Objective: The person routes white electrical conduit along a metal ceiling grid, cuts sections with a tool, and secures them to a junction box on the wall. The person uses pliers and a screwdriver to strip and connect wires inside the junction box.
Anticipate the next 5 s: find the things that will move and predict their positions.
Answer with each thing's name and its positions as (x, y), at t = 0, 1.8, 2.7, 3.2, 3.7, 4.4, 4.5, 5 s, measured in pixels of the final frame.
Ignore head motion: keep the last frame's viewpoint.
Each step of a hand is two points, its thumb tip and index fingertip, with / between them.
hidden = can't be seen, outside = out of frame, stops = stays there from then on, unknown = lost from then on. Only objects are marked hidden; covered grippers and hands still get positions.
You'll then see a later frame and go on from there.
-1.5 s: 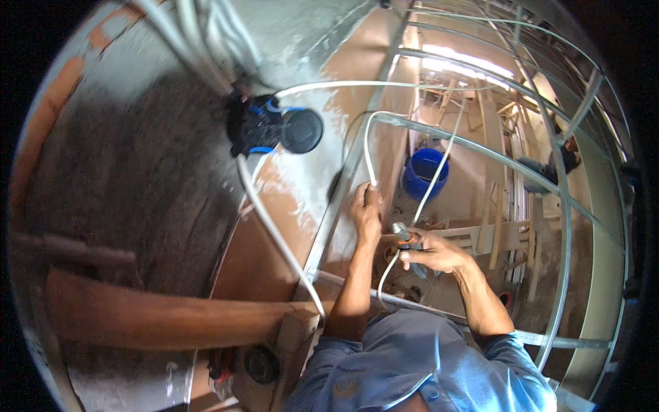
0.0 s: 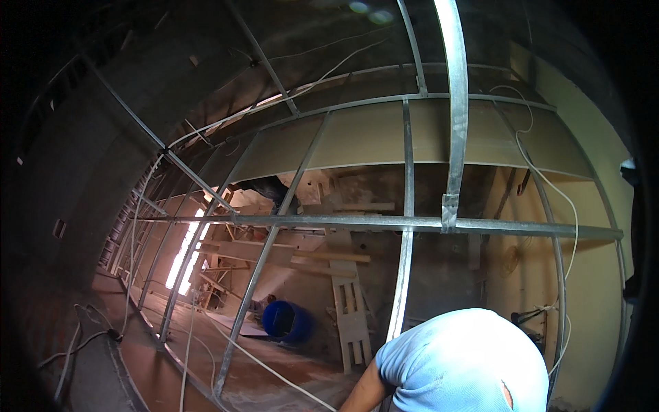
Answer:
cutting pliers with dark and orange handles: hidden outside outside outside outside (300, 368) (298, 369) (310, 361)
white cable with exposed blue and black wires: (211, 360) (211, 400) outside (224, 400) outside (231, 411) stops
left hand: (277, 379)/(277, 376) (243, 398)/(230, 407) (257, 409)/(260, 407) (292, 388)/(288, 385) (293, 395)/(288, 391) (270, 390)/(268, 387) stops
right hand: outside (276, 381)/(279, 381) (267, 408)/(254, 404) outside outside (303, 379)/(290, 376) (303, 380)/(288, 378) (296, 363)/(292, 369)

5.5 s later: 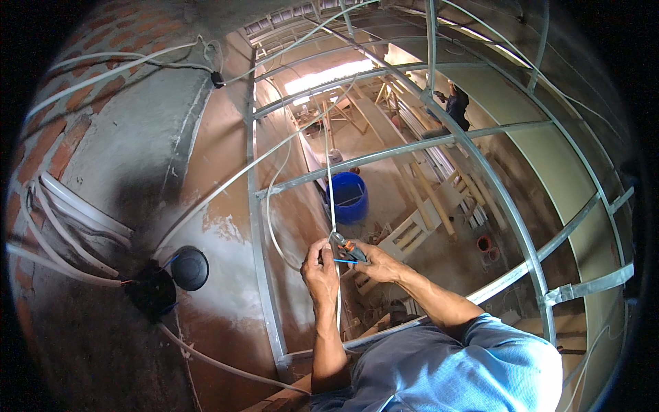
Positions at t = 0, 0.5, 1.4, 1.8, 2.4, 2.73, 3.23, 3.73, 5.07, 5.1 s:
cutting pliers with dark and orange handles: (347, 247) (345, 248) (343, 244) (341, 240) (339, 258) (341, 253) (341, 260) (343, 253) (294, 357) (293, 360)
white cable with exposed blue and black wires: (271, 227) (266, 231) (268, 230) (271, 224) (271, 220) (270, 218) (269, 223) (270, 224) (269, 242) (269, 241)
left hand: (326, 247)/(326, 241) (327, 250)/(327, 247) (348, 249)/(328, 249) (339, 244)/(326, 261) (324, 249)/(323, 251) (323, 248)/(323, 250) (321, 249)/(321, 250) (336, 251)/(331, 251) (305, 269)/(291, 260) (303, 275)/(288, 264)
right hand: (356, 265)/(344, 245) (351, 260)/(343, 238) (348, 253)/(345, 238) (342, 245)/(342, 236) (346, 277)/(337, 263) (347, 267)/(339, 249) (350, 272)/(337, 252) (347, 263)/(349, 250) (307, 339)/(306, 332) (300, 344)/(297, 336)

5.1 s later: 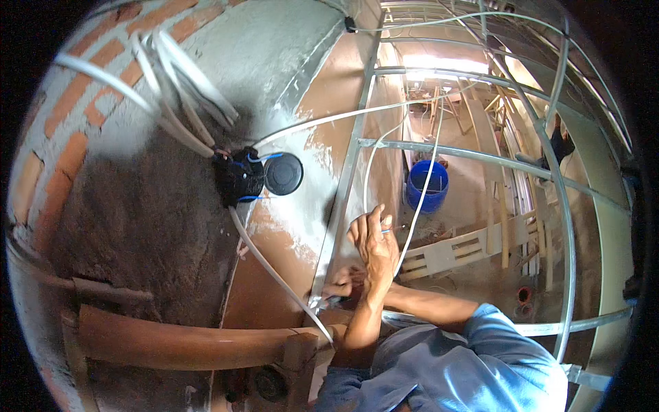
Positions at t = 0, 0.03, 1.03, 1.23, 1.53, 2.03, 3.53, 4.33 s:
cutting pliers with dark and orange handles: (329, 301) (328, 303) (315, 293) stops
white cable with exposed blue and black wires: (367, 180) (367, 179) (359, 189) (362, 187) (359, 180) (360, 174) (395, 204) (407, 217)
left hand: (388, 220)/(381, 206) (384, 224)/(376, 208) (353, 262)/(345, 254) (355, 262)/(354, 252) (338, 254)/(337, 245) (337, 248)/(320, 234) (429, 339)/(434, 337) (402, 357)/(408, 353)
right hand: (352, 288)/(352, 282) (343, 290)/(343, 282) (330, 268)/(339, 252) (332, 270)/(335, 256) (343, 276)/(335, 268) (335, 255)/(327, 249) (433, 264)/(426, 261) (423, 301)/(419, 296)

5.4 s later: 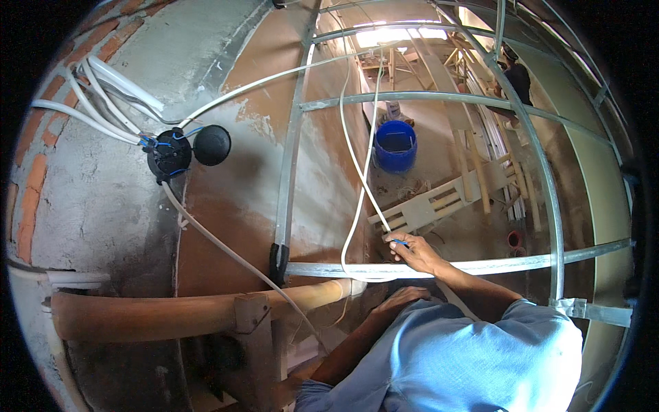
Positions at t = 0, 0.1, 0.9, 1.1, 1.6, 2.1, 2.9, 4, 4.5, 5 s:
white cable with exposed blue and black wires: (356, 165) (355, 164) (356, 162) (358, 164) (361, 166) (356, 163) (342, 58) (288, 65) (282, 80) (275, 84)
left hand: (432, 302)/(434, 297) (435, 303)/(437, 298) (377, 295)/(379, 285) (307, 310)/(305, 304) (205, 331)/(190, 313) (92, 178)/(88, 167) (139, 121)/(140, 114) (156, 109)/(156, 100) (132, 142)/(132, 141) (140, 171)/(139, 167)
right hand: (391, 246)/(387, 244) (391, 246)/(386, 243) (394, 246)/(392, 239) (395, 246)/(392, 238) (396, 244)/(392, 237) (396, 246)/(391, 241) (301, 90)/(289, 83) (193, 80)/(192, 83) (192, 104)/(192, 108) (189, 122)/(185, 124)

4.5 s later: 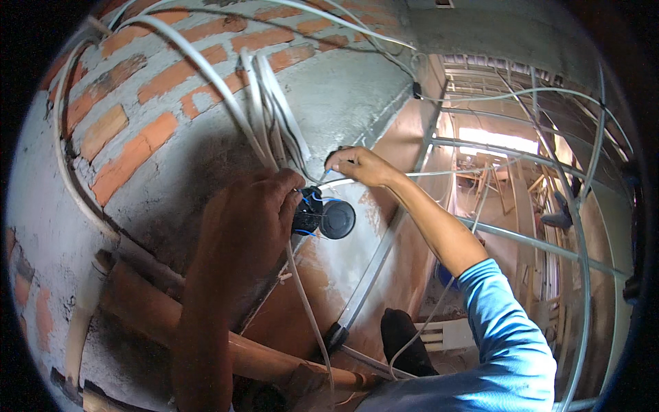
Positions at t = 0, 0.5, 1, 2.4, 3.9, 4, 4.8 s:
white cable with exposed blue and black wires: (417, 188) (410, 189) (414, 189) (420, 190) (409, 193) (408, 190) (399, 182)
left hand: (297, 193)/(292, 187) (283, 218)/(281, 211) (269, 221)/(267, 209) (304, 218)/(297, 209) (300, 214)/(293, 209) (303, 214)/(295, 210) (316, 222)/(306, 218)
right hand: (332, 167)/(329, 170) (322, 182)/(317, 181) (317, 187)/(311, 186) (307, 188)/(303, 186) (348, 190)/(343, 181) (349, 184)/(341, 177) (349, 186)/(347, 181)

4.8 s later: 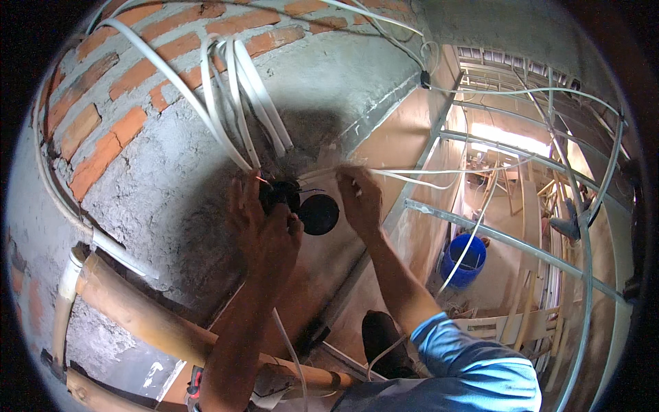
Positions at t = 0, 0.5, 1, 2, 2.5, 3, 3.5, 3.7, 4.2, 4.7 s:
white cable with exposed blue and black wires: (391, 176) (388, 182) (383, 179) (396, 183) (394, 183) (384, 185) (383, 186) (381, 185) (388, 193) (386, 193)
left hand: (293, 217)/(282, 212) (294, 210)/(286, 201) (275, 205)/(277, 189) (272, 184)/(250, 184) (264, 201)/(248, 187) (269, 200)/(256, 178) (267, 199)/(252, 183) (270, 198)/(253, 181) (262, 186)/(247, 182) (259, 188)/(250, 181)
right hand: (336, 177)/(334, 172) (296, 200)/(294, 213) (293, 209)/(294, 216) (296, 198)/(289, 191) (290, 204)/(284, 197) (280, 202)/(276, 196) (290, 205)/(280, 194) (281, 198)/(282, 188) (275, 209)/(273, 210) (266, 217)/(272, 205)

